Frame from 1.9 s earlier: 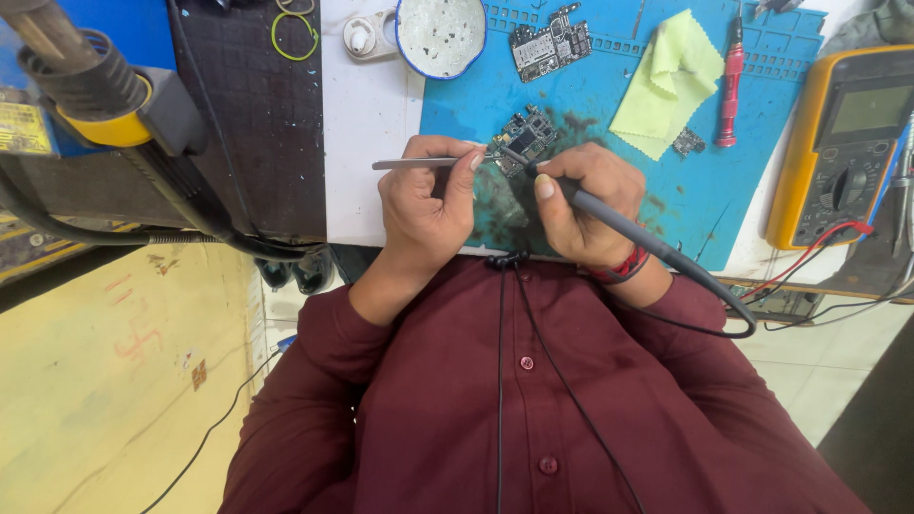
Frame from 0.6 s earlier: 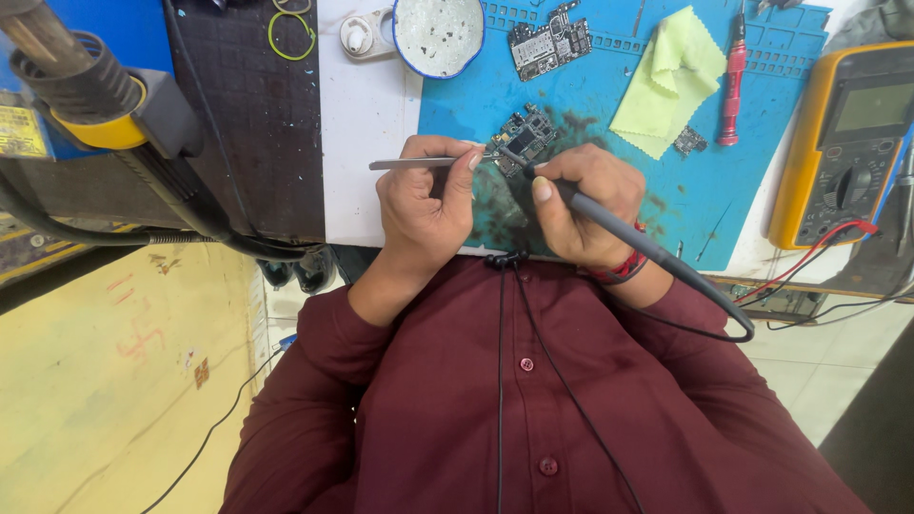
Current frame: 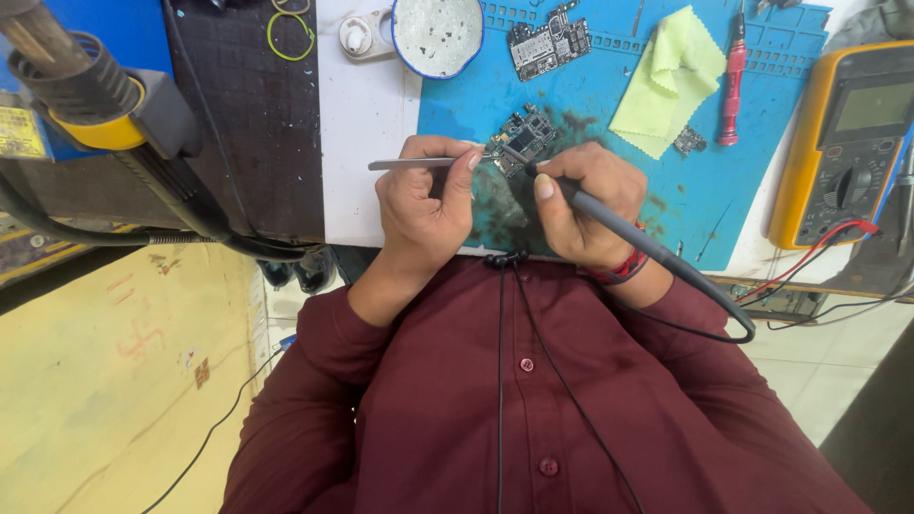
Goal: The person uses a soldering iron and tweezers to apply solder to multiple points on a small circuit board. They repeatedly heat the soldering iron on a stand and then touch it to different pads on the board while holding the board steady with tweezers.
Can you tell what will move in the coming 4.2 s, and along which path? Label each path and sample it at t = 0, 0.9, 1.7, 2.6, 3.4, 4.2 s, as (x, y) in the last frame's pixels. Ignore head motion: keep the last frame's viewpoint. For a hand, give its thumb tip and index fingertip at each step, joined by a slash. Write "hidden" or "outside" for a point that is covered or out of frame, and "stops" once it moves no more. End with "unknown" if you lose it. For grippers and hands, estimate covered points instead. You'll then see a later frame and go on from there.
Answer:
grey soldering iron: (600, 213) (601, 212) (551, 192) (568, 180) (605, 207) (605, 211)
metal tweezers: (430, 161) (428, 162) (414, 162) (409, 162) (420, 162) (420, 163)
small circuit board: (520, 140) (520, 140) (506, 145) (508, 154) stops
right hand: (540, 172)/(550, 169) (539, 173)/(549, 169) (541, 169)/(534, 146) (521, 173)/(550, 128) (558, 168)/(563, 170) (556, 171)/(562, 176)

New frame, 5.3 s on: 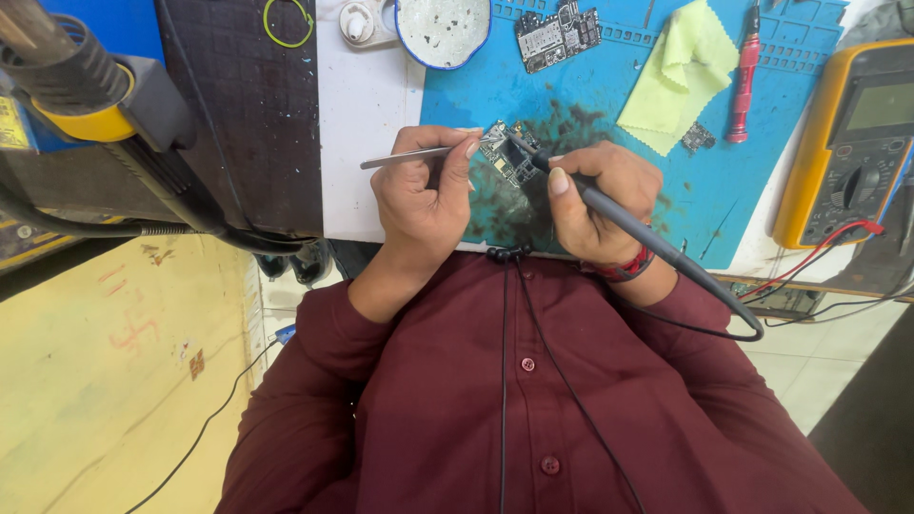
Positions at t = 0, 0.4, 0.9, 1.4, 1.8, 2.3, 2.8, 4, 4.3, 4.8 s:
grey soldering iron: (608, 207) (609, 207) (609, 206) (603, 207) (603, 209) (605, 197) (541, 178) (621, 164) (620, 169) (616, 160)
metal tweezers: (421, 154) (421, 153) (422, 154) (422, 154) (421, 155) (424, 151) (414, 143) (402, 163) (399, 169) (404, 151)
right hand: (557, 165)/(563, 167) (559, 163)/(563, 166) (561, 163)/(567, 165) (555, 162)/(562, 161) (552, 165)/(559, 162) (559, 159)/(567, 151) (521, 172)/(518, 129) (597, 127)/(607, 83) (597, 141)/(599, 91) (599, 141)/(604, 84)

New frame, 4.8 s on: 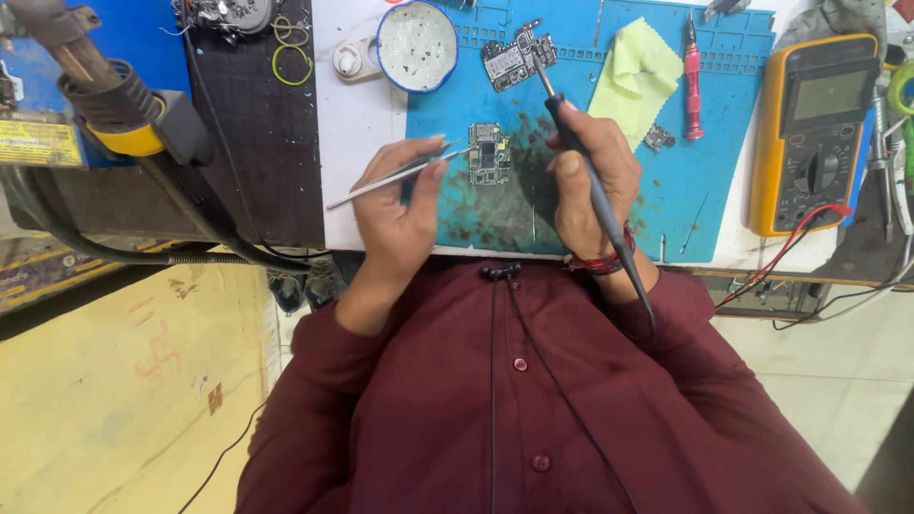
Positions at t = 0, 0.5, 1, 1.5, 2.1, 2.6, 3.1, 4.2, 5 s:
grey soldering iron: (587, 171) (604, 193) (600, 207) (598, 216) (590, 216) (589, 216) (590, 218) (590, 218) (530, 207)
metal tweezers: (398, 177) (425, 167) (429, 171) (436, 176) (434, 174) (433, 175) (433, 175) (429, 171) (398, 161)
left hand: (440, 163)/(435, 144) (466, 157)/(464, 145) (470, 161)/(467, 149) (477, 165)/(474, 153) (473, 163)/(469, 153) (473, 162)/(470, 154) (474, 161)/(471, 154) (472, 157)/(467, 150) (447, 149)/(441, 139)
right hand: (569, 156)/(568, 107) (565, 170)/(572, 149) (563, 174)/(572, 172) (557, 183)/(564, 185) (548, 183)/(552, 185) (547, 182)/(552, 185) (548, 183)/(554, 185) (547, 184)/(554, 185) (493, 192)/(499, 150)

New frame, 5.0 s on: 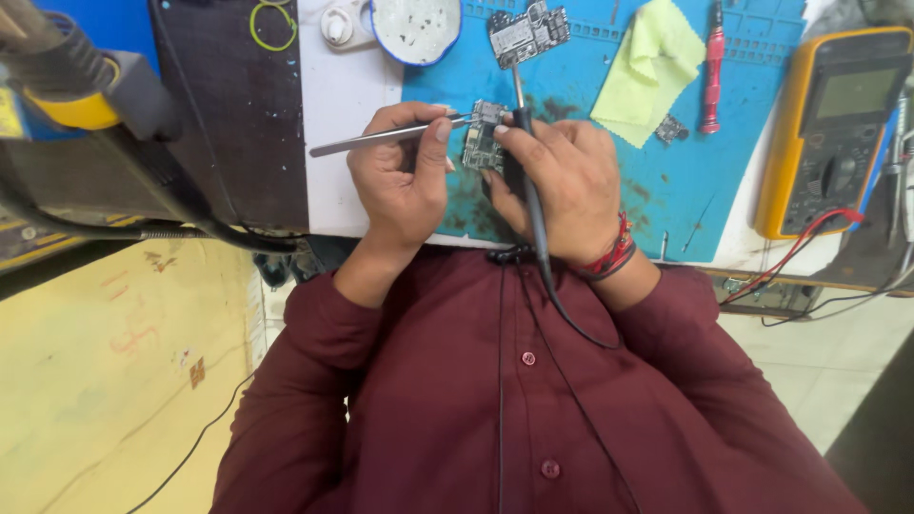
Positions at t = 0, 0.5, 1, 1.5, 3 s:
grey soldering iron: (531, 193) (584, 172) (589, 217) stops
metal tweezers: (391, 136) (402, 141) (425, 145) (430, 145) (431, 135)
left hand: (445, 125)/(439, 114) (456, 131)/(451, 120) (477, 138)/(471, 137) (478, 139)/(472, 138) (478, 129)/(474, 127)
right hand: (493, 174)/(502, 130) (553, 158)/(581, 118) (547, 180)/(562, 181) (543, 178)/(557, 178) (545, 176)/(554, 169)

